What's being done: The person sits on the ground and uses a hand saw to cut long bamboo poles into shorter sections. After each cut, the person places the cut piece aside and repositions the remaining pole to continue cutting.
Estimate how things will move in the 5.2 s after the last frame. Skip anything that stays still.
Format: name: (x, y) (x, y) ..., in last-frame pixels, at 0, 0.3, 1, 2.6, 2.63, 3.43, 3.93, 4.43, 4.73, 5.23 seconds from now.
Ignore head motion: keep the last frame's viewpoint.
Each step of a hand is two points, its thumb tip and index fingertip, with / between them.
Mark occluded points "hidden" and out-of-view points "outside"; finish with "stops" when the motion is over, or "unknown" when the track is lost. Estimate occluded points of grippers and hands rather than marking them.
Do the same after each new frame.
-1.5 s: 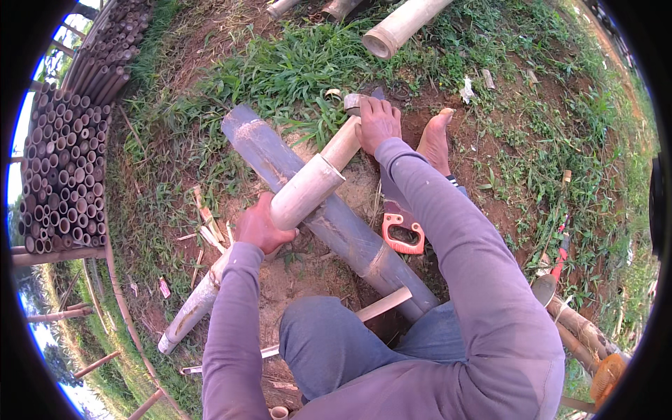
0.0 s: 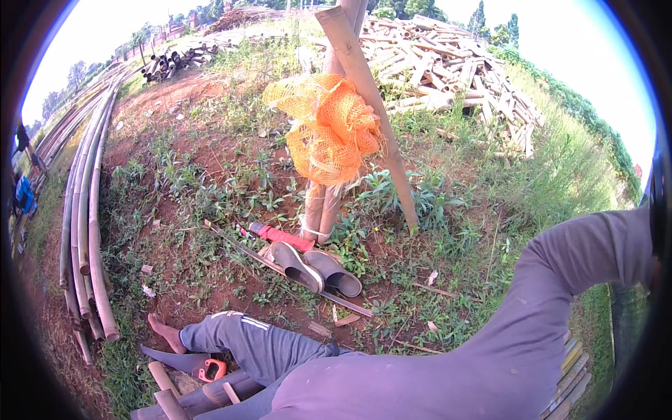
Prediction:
pale bamboo section: (171, 405) (177, 413) hidden outside outside outside outside hidden hidden hidden
split bamboo strip: (231, 393) (231, 393) (231, 393) outside outside outside outside outside outside outside
left hand: (177, 348)/(156, 342) (179, 398)/(159, 397) unknown

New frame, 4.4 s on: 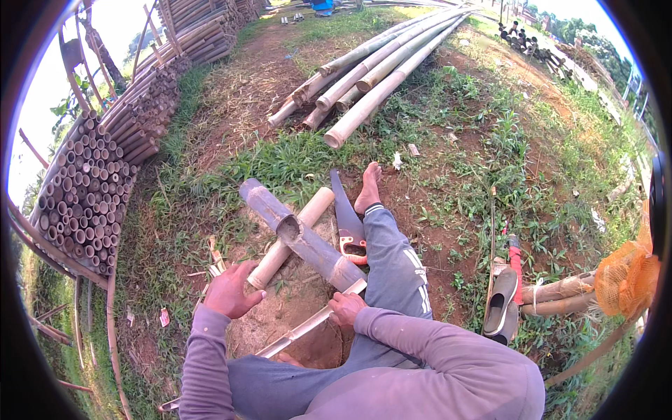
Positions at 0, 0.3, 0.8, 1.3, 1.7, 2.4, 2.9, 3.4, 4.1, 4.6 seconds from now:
hand saw with orange handle: (348, 223) (348, 223) (348, 223) (348, 223) (348, 223) (348, 223) (342, 219) (344, 215) (344, 213) (294, 158)
split bamboo strip: (281, 343) (286, 339) (289, 337) (286, 339) (286, 339) (280, 342) (316, 323) stops
left hand: (262, 296)/(251, 263) (265, 307)/(257, 287) (259, 302)/(249, 283) (262, 300)/(251, 282) (261, 300)/(251, 280) (260, 299)/(251, 279) (264, 296)/(257, 271) (275, 288)/(271, 264) (297, 285)/(296, 262) (323, 289)/(332, 254)
right hand: (332, 316)/(334, 308) (335, 310)/(336, 303) (333, 310)/(334, 301) (334, 309)/(335, 301) (334, 308)/(335, 300) (336, 310)/(337, 301) (344, 252)/(350, 249) (342, 258)/(353, 254) (340, 253)/(350, 253) (330, 201)/(332, 189)

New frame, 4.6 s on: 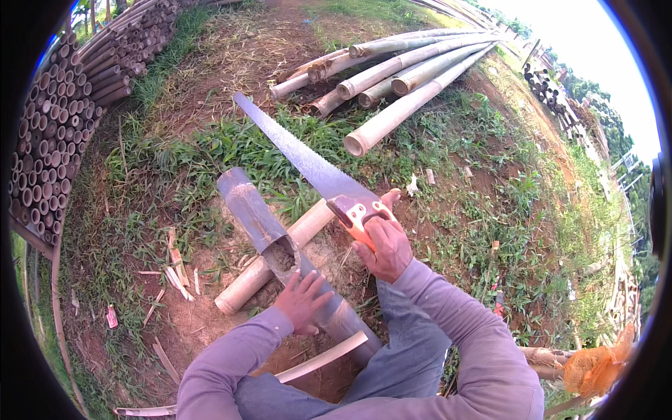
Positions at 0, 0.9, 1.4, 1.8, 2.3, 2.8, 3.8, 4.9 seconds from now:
hand saw with orange handle: (323, 173) (440, 84) (474, 203) (454, 207) (458, 281) stops
long bamboo pole: (415, 57) (415, 57) (415, 57) (415, 57) (415, 57) (453, 121) (450, 198) (331, 245)
right hand: (356, 245)/(363, 230) (461, 110)/(465, 103) (485, 251)/(494, 244) (456, 265)/(462, 264) (438, 252)/(450, 250) (426, 147)/(442, 154) (334, 382)/(314, 346) (221, 337)/(229, 320)

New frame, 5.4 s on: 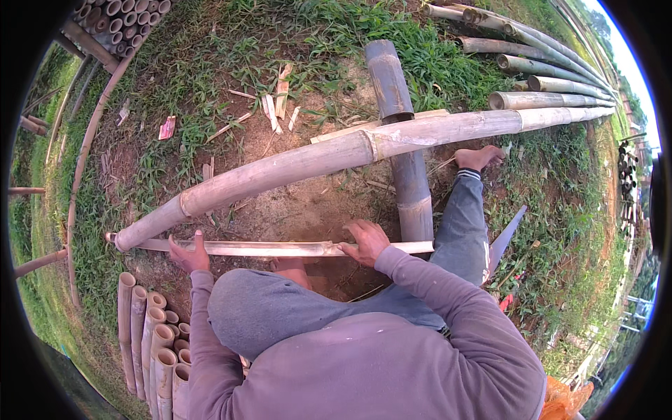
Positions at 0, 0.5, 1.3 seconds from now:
long bamboo pole: (370, 145) (439, 128) (397, 145)
split bamboo strip: (273, 249) (287, 252) (287, 252)
left hand: (196, 232)/(169, 235) (185, 186)/(193, 183) (145, 201)/(155, 196)
right hand: (341, 246)/(346, 225) (434, 122)/(418, 135) (320, 166)/(307, 167)

